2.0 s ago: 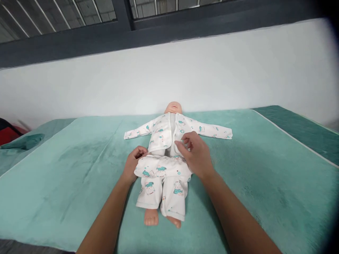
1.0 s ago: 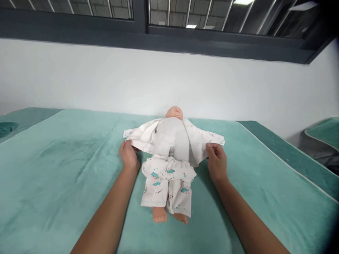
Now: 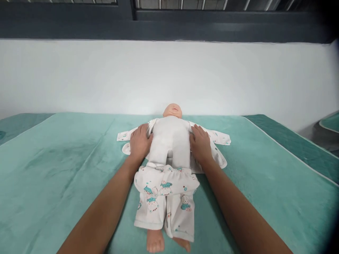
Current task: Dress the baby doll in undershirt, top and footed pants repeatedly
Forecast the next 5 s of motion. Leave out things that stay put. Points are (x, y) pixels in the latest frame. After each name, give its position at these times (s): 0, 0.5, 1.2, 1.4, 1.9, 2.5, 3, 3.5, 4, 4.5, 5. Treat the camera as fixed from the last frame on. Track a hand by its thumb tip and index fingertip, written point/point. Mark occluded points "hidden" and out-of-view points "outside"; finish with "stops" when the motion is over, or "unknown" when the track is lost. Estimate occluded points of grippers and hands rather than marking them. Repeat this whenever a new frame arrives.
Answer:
left hand: (152, 135)/(151, 126) (146, 127)/(145, 128) (146, 133)/(143, 128) (134, 128)/(132, 130) (124, 130)/(121, 132) (140, 132)/(143, 128) (147, 131)/(146, 127) (151, 134)/(151, 135) (156, 174)/(159, 173) (146, 189)/(157, 185) (155, 161)/(153, 164)

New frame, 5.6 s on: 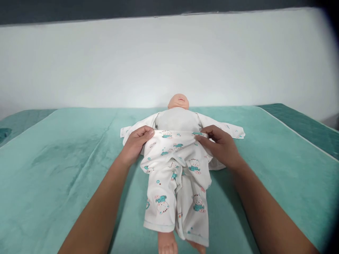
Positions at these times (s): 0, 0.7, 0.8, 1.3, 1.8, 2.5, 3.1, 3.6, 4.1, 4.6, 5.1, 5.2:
white printed baby pants: (176, 178) (178, 178) (178, 177) (179, 179) (178, 177) (183, 177) (187, 180) (184, 179) (180, 175) stops
left hand: (154, 132)/(154, 136) (158, 143)/(156, 144) (158, 141)/(156, 141) (160, 137)/(158, 141) (162, 132)/(158, 137) (164, 132)/(160, 135) (167, 147)/(170, 138) (168, 147)/(171, 144) (170, 148)/(169, 143) (171, 151)/(171, 149) (166, 142)/(163, 140) (165, 141)/(164, 136)
right hand: (197, 138)/(200, 139) (199, 130)/(199, 133) (200, 134)/(199, 135) (196, 141)/(197, 135) (194, 138)/(197, 132) (195, 135)/(199, 132) (194, 143)/(192, 142) (194, 147)/(190, 146) (191, 152)/(186, 143) (192, 145)/(188, 142) (193, 144)/(190, 144) (193, 142)/(190, 143)

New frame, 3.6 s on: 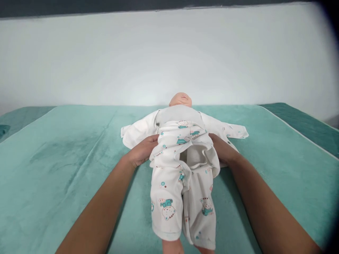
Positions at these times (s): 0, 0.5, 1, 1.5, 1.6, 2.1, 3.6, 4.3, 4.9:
white printed baby pants: (184, 179) (181, 174) (182, 175) (183, 175) (182, 175) (182, 174) (180, 173) (181, 173) (182, 169)
left hand: (169, 146)/(172, 143) (170, 146)/(170, 141) (172, 150)/(171, 147) (166, 140)/(164, 139) (166, 139)/(165, 135) (162, 134)/(159, 134) (164, 118)/(159, 121) (171, 118)/(171, 119) (168, 114)/(167, 118)
right hand: (195, 146)/(192, 144) (193, 151)/(187, 141) (193, 143)/(189, 141) (194, 142)/(191, 143) (195, 141)/(191, 141) (192, 136)/(188, 135) (201, 129)/(201, 136) (196, 125)/(196, 123) (194, 117)/(198, 116)

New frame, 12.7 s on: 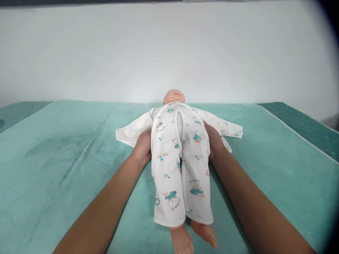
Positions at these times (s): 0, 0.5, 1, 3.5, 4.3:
baby doll: (178, 132) (180, 140) stops
white printed baby pants: (181, 159) (181, 163) (187, 173) stops
left hand: (163, 131)/(164, 130) (155, 182)/(160, 168) (165, 242)/(170, 242) (156, 156)/(156, 165) (148, 151)/(154, 152)

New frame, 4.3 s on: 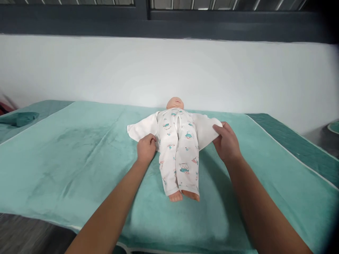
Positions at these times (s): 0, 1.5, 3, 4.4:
left hand: (151, 142)/(156, 143) (174, 139)/(181, 137) (167, 108)/(167, 110) (173, 105)/(173, 108)
right hand: (213, 127)/(214, 130) (178, 120)/(178, 113) (183, 110)/(182, 116) (179, 111)/(179, 112)

